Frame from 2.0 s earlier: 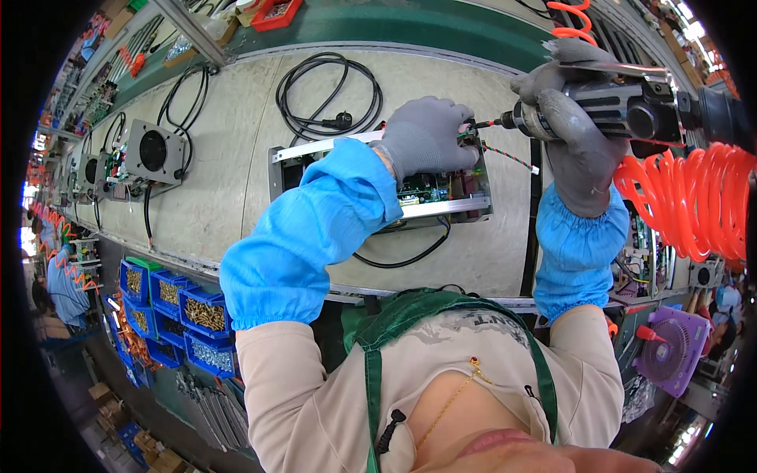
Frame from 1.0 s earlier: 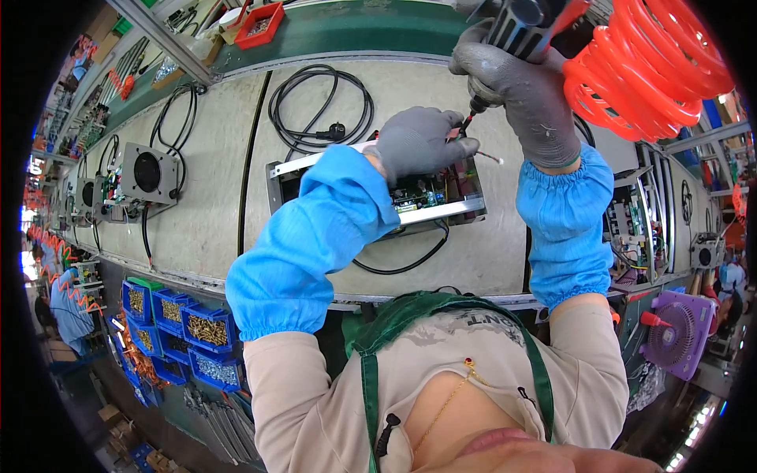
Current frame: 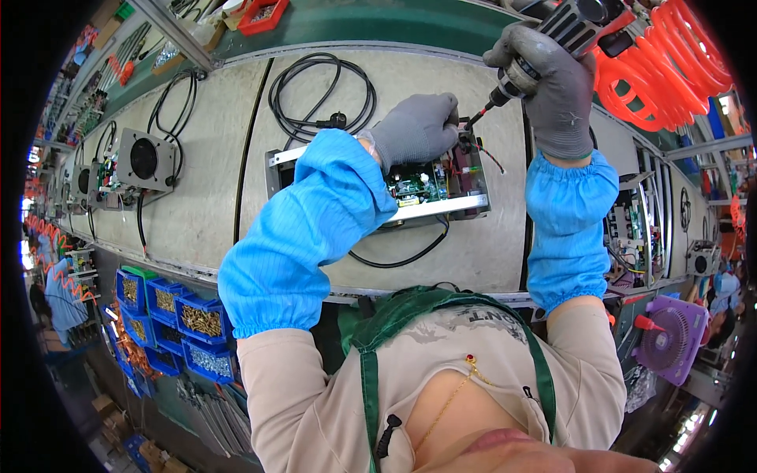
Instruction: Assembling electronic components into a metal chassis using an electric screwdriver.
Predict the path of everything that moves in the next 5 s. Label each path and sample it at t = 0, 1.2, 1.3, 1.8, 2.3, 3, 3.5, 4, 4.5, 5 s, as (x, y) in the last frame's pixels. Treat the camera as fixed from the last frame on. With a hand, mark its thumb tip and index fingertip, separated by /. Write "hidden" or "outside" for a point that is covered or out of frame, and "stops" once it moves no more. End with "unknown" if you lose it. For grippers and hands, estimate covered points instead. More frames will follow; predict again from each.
pneumatic screwdriver: (556, 43) (597, 48) (635, 91) (636, 247) (630, 255) (631, 257) (640, 244) (641, 242) (643, 242) (563, 172)
left hand: (452, 128)/(446, 119) (249, 319)/(241, 317) (247, 318)/(241, 316) (337, 255)/(341, 233) (436, 235)/(445, 214) (454, 232)/(462, 218) (424, 223)/(425, 217) (436, 219)/(441, 218) (443, 234)/(446, 223) (456, 207)/(462, 207)
right hand: (521, 32)/(502, 40) (614, 44)/(600, 48) (642, 85)/(621, 70) (665, 275)/(689, 185) (654, 265)/(666, 189) (651, 262)/(661, 193) (660, 250)/(667, 190) (658, 251)/(666, 193) (655, 246)/(662, 188) (542, 207)/(513, 154)

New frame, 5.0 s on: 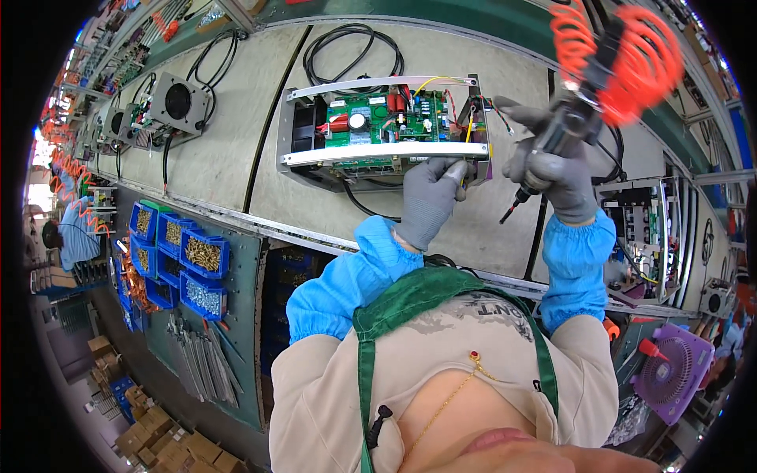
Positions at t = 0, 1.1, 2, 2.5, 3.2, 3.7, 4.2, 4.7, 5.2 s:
pneumatic screwdriver: (565, 128) (637, 185) (642, 171) (608, 143) (567, 95) (578, 101) (608, 126) (601, 120) (635, 169)
metal chassis with circuit board: (386, 130) (386, 126) (384, 122) (382, 122) (383, 125) (389, 127) (402, 131) (409, 136) (408, 135)
left hand: (462, 165)/(469, 168) (473, 116)/(487, 105) (471, 132)/(479, 135) (465, 139)/(475, 137) (465, 162)/(470, 131) (471, 157)/(485, 134) (496, 140)/(502, 124) (505, 145)/(514, 129) (505, 145)/(510, 130)
right hand: (541, 158)/(517, 109) (616, 192)/(620, 123) (642, 168)/(660, 77) (581, 131)/(600, 48) (515, 123)/(514, 27) (539, 135)/(534, 43) (569, 130)/(585, 45) (575, 127)/(586, 58) (627, 156)/(652, 104)

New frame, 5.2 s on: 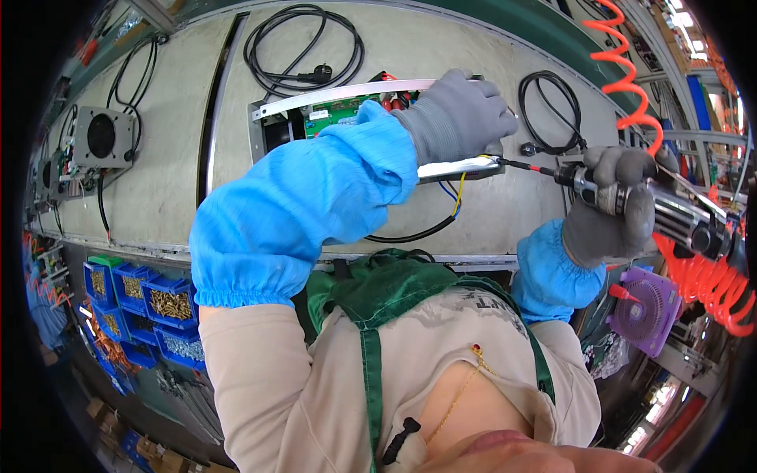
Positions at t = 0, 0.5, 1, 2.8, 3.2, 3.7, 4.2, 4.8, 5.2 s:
pneumatic screwdriver: (645, 207) (641, 173) (635, 147) (638, 158) (519, 224) (548, 229) (619, 247) (685, 267) (683, 218)
metal chassis with circuit board: (374, 132) (374, 133) (374, 132) (380, 124) (380, 124) (380, 124) (380, 129) (353, 142) (305, 178)
left hand: (489, 142)/(493, 125) (486, 160)/(492, 137) (486, 149)/(489, 137) (221, 277)/(220, 268) (285, 242)/(291, 215) (304, 237)/(312, 212) (329, 195)/(253, 166) (285, 180)/(218, 127) (231, 182)/(188, 128)
right hand: (642, 198)/(667, 148) (628, 148)/(655, 104) (612, 141)/(616, 65) (670, 185)/(674, 116) (611, 252)/(583, 83) (615, 246)/(610, 105) (659, 287)/(687, 195) (699, 333)/(735, 283) unknown

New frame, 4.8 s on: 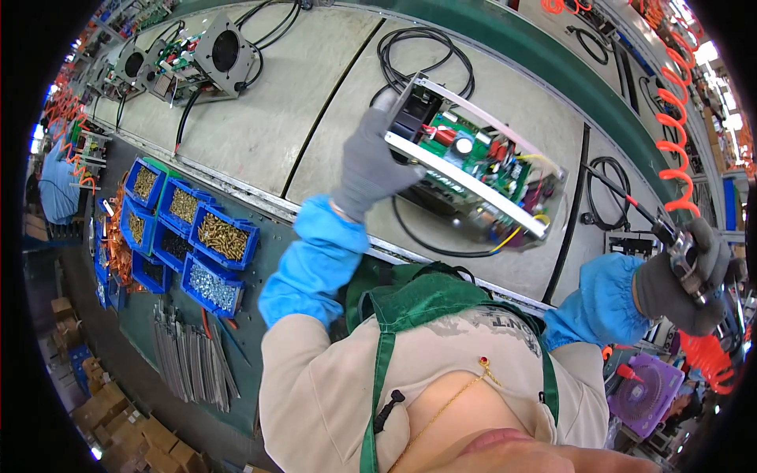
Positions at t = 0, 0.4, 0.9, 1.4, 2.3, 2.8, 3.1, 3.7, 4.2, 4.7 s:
pneumatic screwdriver: (700, 270) (696, 222) (519, 21) (431, 11) outside outside outside (474, 32) (534, 56) (576, 70)
metal chassis with circuit board: (473, 160) (426, 173) (426, 172) (431, 169) (430, 170) (423, 165) stops
left hand: (421, 163)/(388, 94) (375, 144)/(345, 84) (377, 145)/(350, 105) (389, 136)/(355, 105) (384, 143)/(357, 105) (375, 157)/(342, 120) (266, 254)/(259, 251) (264, 248)/(262, 251) (360, 156)/(368, 138) (390, 135)/(398, 121)
right hand: (713, 314)/(734, 277) (716, 274)/(742, 232) (558, 22)/outside (415, 18)/outside (323, 7)/(310, 13) outside outside (498, 24)/outside (590, 56)/outside (627, 77)/outside

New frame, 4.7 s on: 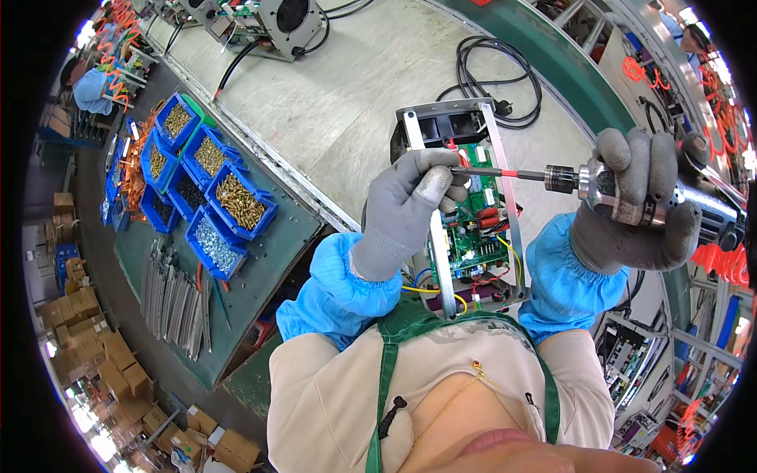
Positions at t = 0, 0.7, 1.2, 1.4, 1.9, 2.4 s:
pneumatic screwdriver: (653, 197) (668, 172) (669, 163) (652, 126) (614, 69) (546, 21)
left hand: (441, 172)/(454, 157) (473, 121)/(495, 116) (503, 129)/(459, 127) (495, 128)/(458, 126) stops
right hand: (694, 227)/(706, 133) (695, 182)/(701, 114) (693, 173)/(703, 106) (664, 124)/(654, 61) (566, 52)/(557, 24) outside

